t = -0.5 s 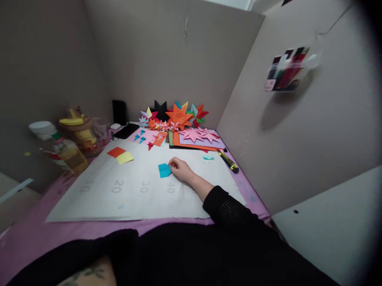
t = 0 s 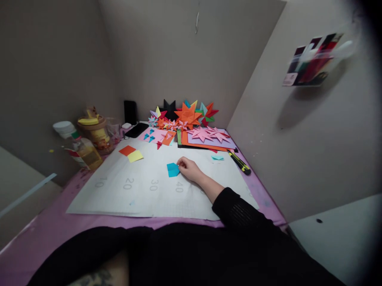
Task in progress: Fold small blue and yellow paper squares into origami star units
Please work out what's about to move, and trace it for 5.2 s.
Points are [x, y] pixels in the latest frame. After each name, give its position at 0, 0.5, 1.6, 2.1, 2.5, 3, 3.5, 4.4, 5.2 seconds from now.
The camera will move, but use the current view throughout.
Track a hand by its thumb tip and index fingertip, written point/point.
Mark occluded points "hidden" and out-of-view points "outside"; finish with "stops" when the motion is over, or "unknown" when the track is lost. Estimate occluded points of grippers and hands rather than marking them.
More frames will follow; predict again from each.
small blue paper square: [173, 169] [176, 164] [173, 162] [174, 161] [180, 162] [178, 165] [177, 161] [179, 159] [176, 159]
right hand: [183, 168]/[179, 166] [184, 164]/[181, 161] [182, 164]/[179, 161] [181, 161]/[181, 161] [183, 159]/[184, 160] [182, 161]/[183, 158] stops

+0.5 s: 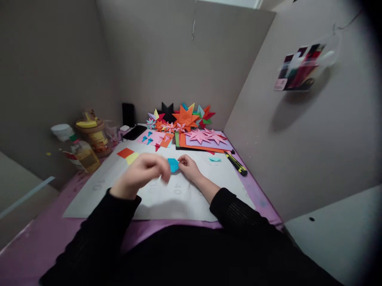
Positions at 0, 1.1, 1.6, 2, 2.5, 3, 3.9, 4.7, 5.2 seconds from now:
right hand: [181, 165]/[178, 162] [179, 166]/[176, 162] [178, 163]/[178, 163] [180, 161]/[181, 161] [179, 162]/[179, 159] [179, 158]/[179, 160] [180, 158]/[180, 160] [179, 160]/[180, 159] [179, 162]/[179, 158]

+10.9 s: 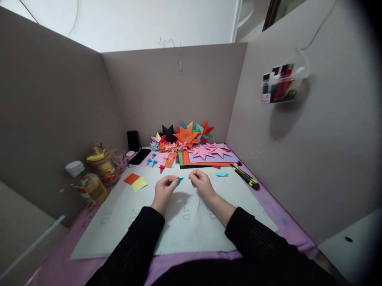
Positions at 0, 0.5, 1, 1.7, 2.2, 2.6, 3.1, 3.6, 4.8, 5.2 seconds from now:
left hand: [179, 181]/[179, 183] [181, 181]/[181, 183] [180, 181]/[178, 182] [180, 180]/[180, 179] [179, 181]/[177, 182] [179, 180]/[176, 182] [180, 181]/[174, 176] [181, 183]/[174, 177] [178, 181]/[175, 177] [175, 177]/[179, 178]

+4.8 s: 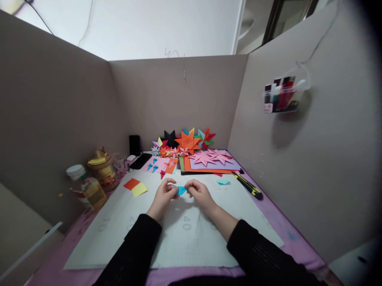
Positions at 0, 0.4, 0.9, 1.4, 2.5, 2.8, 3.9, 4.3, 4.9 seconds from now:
left hand: [179, 188]/[176, 184] [176, 183]/[180, 185] [179, 191]/[182, 188] stops

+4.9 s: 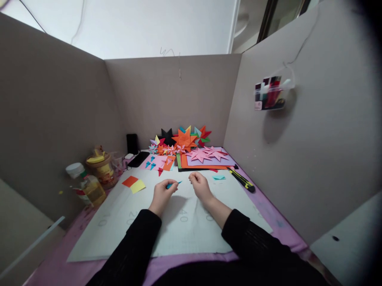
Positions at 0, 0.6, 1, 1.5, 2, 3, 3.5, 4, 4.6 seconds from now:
left hand: [178, 184]/[178, 185] [176, 184]/[177, 187] [174, 182]/[175, 185] [171, 181]/[171, 183] [172, 182]/[173, 183] [179, 190]/[180, 193] [175, 187]/[175, 191] stops
right hand: [189, 177]/[187, 179] [186, 181]/[183, 183] [186, 180]/[184, 182] [189, 178]/[187, 176] [187, 180]/[187, 184] [181, 187]/[181, 190] [188, 180]/[188, 183] [188, 181]/[188, 184] [186, 183]/[186, 187]

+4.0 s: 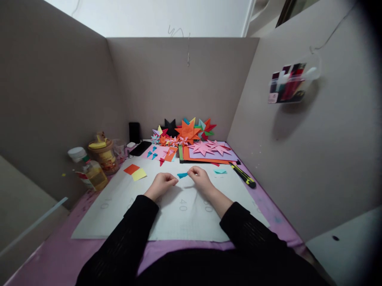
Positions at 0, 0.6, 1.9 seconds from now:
left hand: [178, 180]/[177, 183] [178, 178]/[177, 181] [178, 176]/[178, 168]
right hand: [189, 172]/[189, 176] [187, 174]/[186, 178] [180, 179]/[179, 177]

